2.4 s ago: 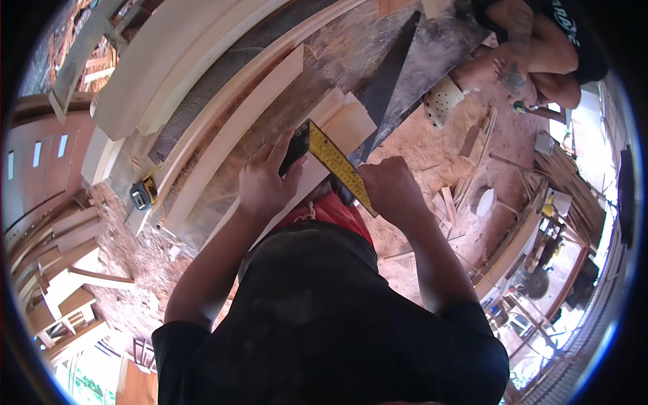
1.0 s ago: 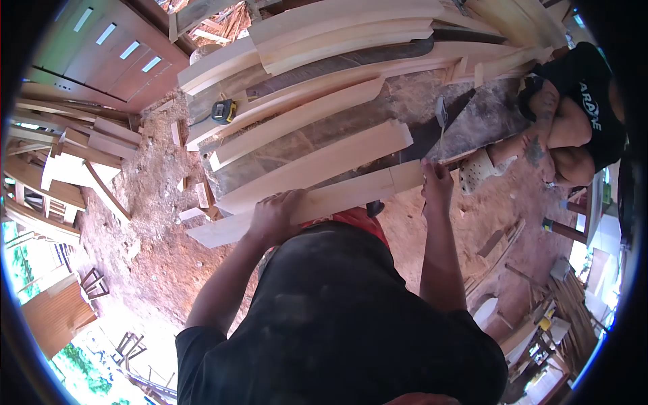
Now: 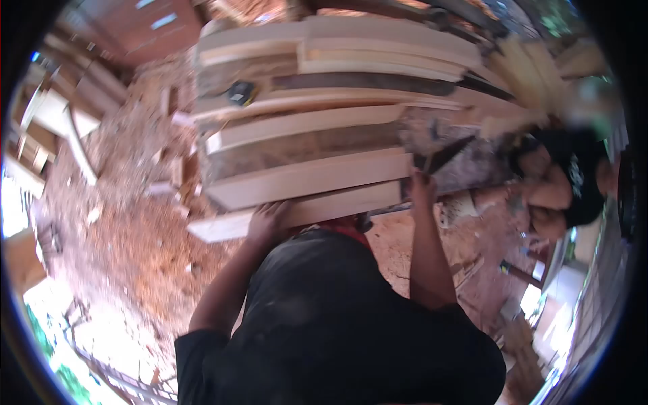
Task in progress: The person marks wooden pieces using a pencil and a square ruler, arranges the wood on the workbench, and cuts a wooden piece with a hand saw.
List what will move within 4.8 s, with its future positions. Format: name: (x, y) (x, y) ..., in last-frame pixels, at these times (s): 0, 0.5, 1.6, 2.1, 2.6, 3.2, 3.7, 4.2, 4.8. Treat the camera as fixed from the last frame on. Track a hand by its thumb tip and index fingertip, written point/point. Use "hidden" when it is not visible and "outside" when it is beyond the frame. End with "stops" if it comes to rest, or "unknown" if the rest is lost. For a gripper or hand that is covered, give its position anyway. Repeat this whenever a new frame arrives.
yellow try square with black handle: (431, 152) (421, 155) (427, 150) (428, 142) (436, 151) (438, 172) (438, 160) (427, 150) (437, 135)
pale wooden piece with pencil mark: (309, 211) (330, 205) (310, 205) stops
wide pale wooden piece with angled end: (312, 176) (312, 172) (316, 171) (314, 158) (327, 160) (327, 160) (327, 160) (327, 160) (312, 164)
tan wooden piece with angled end: (304, 123) (304, 123) (304, 123) (304, 123) (316, 121) (316, 129) (313, 128) (316, 124) (306, 125)
left hand: (299, 227)/(291, 200) (275, 225)/(269, 199) (221, 170)/(210, 171) (222, 155)/(220, 166) (301, 141)/(300, 112) (326, 133)/(324, 115) (312, 136)/(320, 114) (294, 145)/(282, 118) (240, 169)/(238, 169)
right hand: (414, 167)/(415, 173) (404, 167)/(411, 175) (405, 161)/(407, 166) (409, 150)/(412, 157) (413, 162)/(421, 167) (416, 186)/(420, 189) (418, 176)/(422, 175) (418, 159)/(418, 162) (410, 146)/(409, 148)

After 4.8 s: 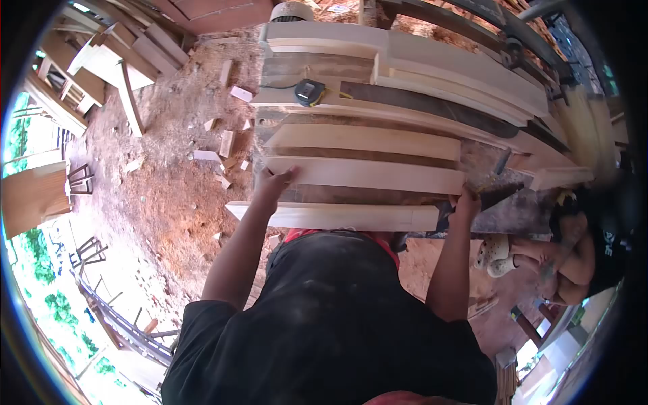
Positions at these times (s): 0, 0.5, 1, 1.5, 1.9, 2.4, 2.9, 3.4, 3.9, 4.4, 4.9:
yellow try square with black handle: (491, 177) (488, 168) (487, 167) (470, 162) (420, 132) (421, 141) (419, 137) (417, 141) (418, 149) stops
thin yellow pencil: hidden hidden hidden hidden (440, 145) (442, 159) (436, 159) (430, 159) hidden hidden hidden
pale wooden piece with pencil mark: (336, 217) (336, 217) (336, 217) (336, 217) (336, 217) (336, 217) (336, 217) (336, 217) (368, 216) (363, 221) (373, 222)
wide pale wooden piece with angled end: (364, 174) (368, 163) (364, 162) (361, 160) (354, 157) (352, 151) (353, 153) (352, 153) (368, 155) stops
hand saw with dark handle: (488, 199) (488, 199) (488, 199) (488, 199) (488, 199) (488, 199) (488, 199) (488, 199) (488, 199) (465, 217) (465, 217)
left hand: (294, 167)/(291, 165) (290, 155)/(284, 152) (281, 147)/(277, 147) (278, 146)/(266, 141) (278, 148)/(267, 143) (277, 144)/(266, 142) (279, 145)/(267, 142) (275, 145)/(258, 140) (300, 224)/(302, 197) (320, 233)/(336, 201) (331, 232)/(353, 200)
right hand: (464, 181)/(461, 183) (460, 173)/(467, 177) (462, 173)/(465, 175) (452, 182)/(470, 179) (407, 157)/(431, 145) (419, 177)/(433, 163) (416, 179)/(418, 167) (420, 179)/(422, 170) (453, 213)/(461, 206) (388, 242)/(410, 237) (396, 248)/(411, 243)

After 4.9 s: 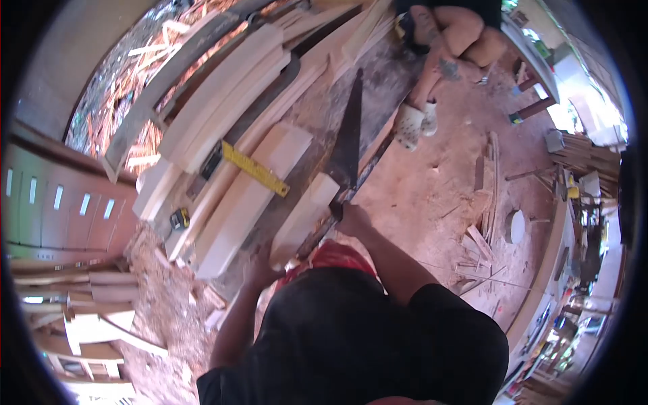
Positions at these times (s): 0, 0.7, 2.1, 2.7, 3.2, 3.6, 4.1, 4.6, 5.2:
pale wooden piece with pencil mark: (292, 235) (286, 226) (308, 223) (290, 217) (291, 216) (288, 221) (292, 217) (294, 217) (329, 183)
hand saw with dark handle: (346, 147) (364, 196) (379, 314) (368, 328) (360, 303) (349, 287) (329, 285) (332, 279) (332, 269)
left hand: (285, 270)/(271, 239) (283, 245)/(274, 225) (298, 243)/(294, 219) (284, 241)/(272, 218) (282, 239)/(276, 215) (283, 244)/(274, 218) (283, 239)/(279, 215) (283, 240)/(280, 214) (326, 193)/(325, 175)
right hand: (337, 225)/(345, 209) (360, 269)/(367, 258) (344, 364)/(356, 359) (347, 350)/(353, 352) (330, 353)/(352, 344) (322, 347)/(339, 337) (307, 341)/(324, 329) (307, 337)/(326, 325) (309, 332)/(328, 318)

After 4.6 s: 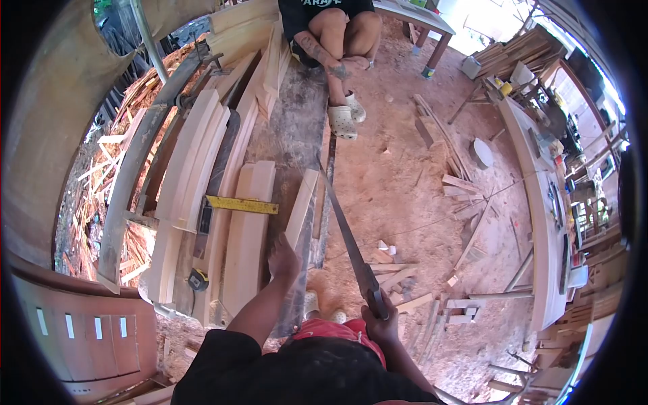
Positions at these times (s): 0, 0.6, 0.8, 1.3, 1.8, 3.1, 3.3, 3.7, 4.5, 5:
pale wooden piece with pencil mark: (293, 229) (306, 187) (308, 185) (309, 187) (310, 185) stops
hand saw with dark handle: (350, 243) (346, 240) (345, 238) (339, 229) (339, 227) (343, 238) (337, 225) (338, 227) (342, 234) (325, 202)
left hand: (295, 253)/(280, 233) (307, 194)/(299, 181) (302, 184)/(298, 188) (301, 178)/(297, 187) stops
right hand: (364, 309)/(372, 290) (362, 307)/(370, 286) (363, 305)/(371, 286) (361, 283)/(368, 263) (361, 278)/(366, 259) (373, 293)/(375, 274) (363, 272)/(363, 255) (364, 278)/(366, 263) (372, 290)/(373, 273) (340, 240)/(344, 227)

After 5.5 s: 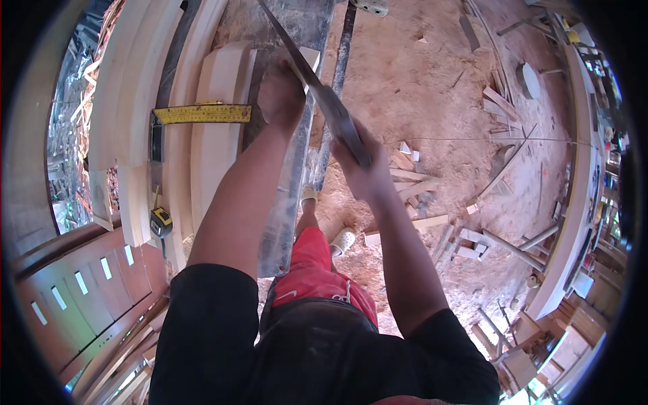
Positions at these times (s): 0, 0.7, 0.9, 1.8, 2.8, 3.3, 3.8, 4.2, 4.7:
pale wooden piece with pencil mark: (308, 63) (290, 104) (292, 103) (293, 109) stops
hand saw with dark handle: (312, 81) (295, 72) (295, 80) (307, 85) (352, 188) (296, 68) (354, 189) (305, 89) (304, 85)
left hand: (286, 61)/(283, 75) (293, 134)/(272, 107) (292, 136)/(273, 110) (293, 135)/(272, 110) (293, 134)/(274, 111) (294, 132)/(271, 106) (294, 135)/(273, 114) stops
right hand: (336, 145)/(343, 121) (320, 143)/(330, 118) (316, 143)/(323, 123) (322, 139)/(326, 119) (376, 280)/(385, 254) (310, 118)/(314, 105) (379, 290)/(391, 262) (321, 144)/(325, 128) (324, 149)/(327, 130)

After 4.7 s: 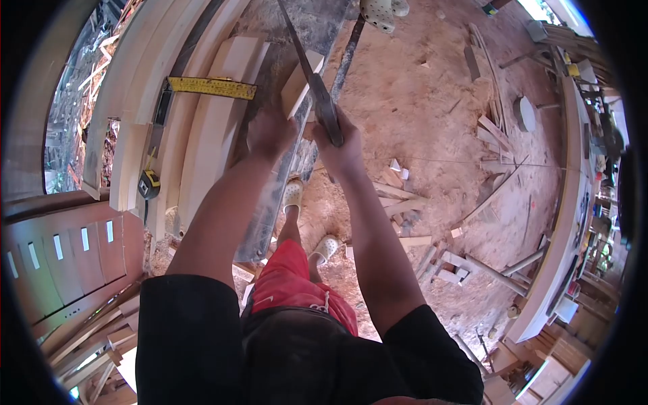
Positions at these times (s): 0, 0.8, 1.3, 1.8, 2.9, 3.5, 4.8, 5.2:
pale wooden piece with pencil mark: (294, 95) (296, 109) (241, 215) (299, 97) (300, 88) (295, 98) (297, 95) (293, 98)
hand saw with dark handle: (308, 69) (323, 107) (321, 99) (318, 91) (345, 180) (301, 71) (342, 189) (310, 78)
left hand: (290, 119)/(275, 95) (290, 122)/(278, 98) (299, 123)/(281, 82) (292, 124)/(280, 97) (295, 109)/(282, 91) (289, 118)/(278, 94) (292, 119)/(280, 100) (295, 119)/(284, 94)
right hand: (317, 127)/(322, 112) (312, 119)/(315, 111) (316, 123)/(317, 104) (324, 154)/(328, 134) (362, 282)/(374, 256) (309, 126)/(314, 113) (361, 297)/(370, 272) (314, 128)/(322, 114)

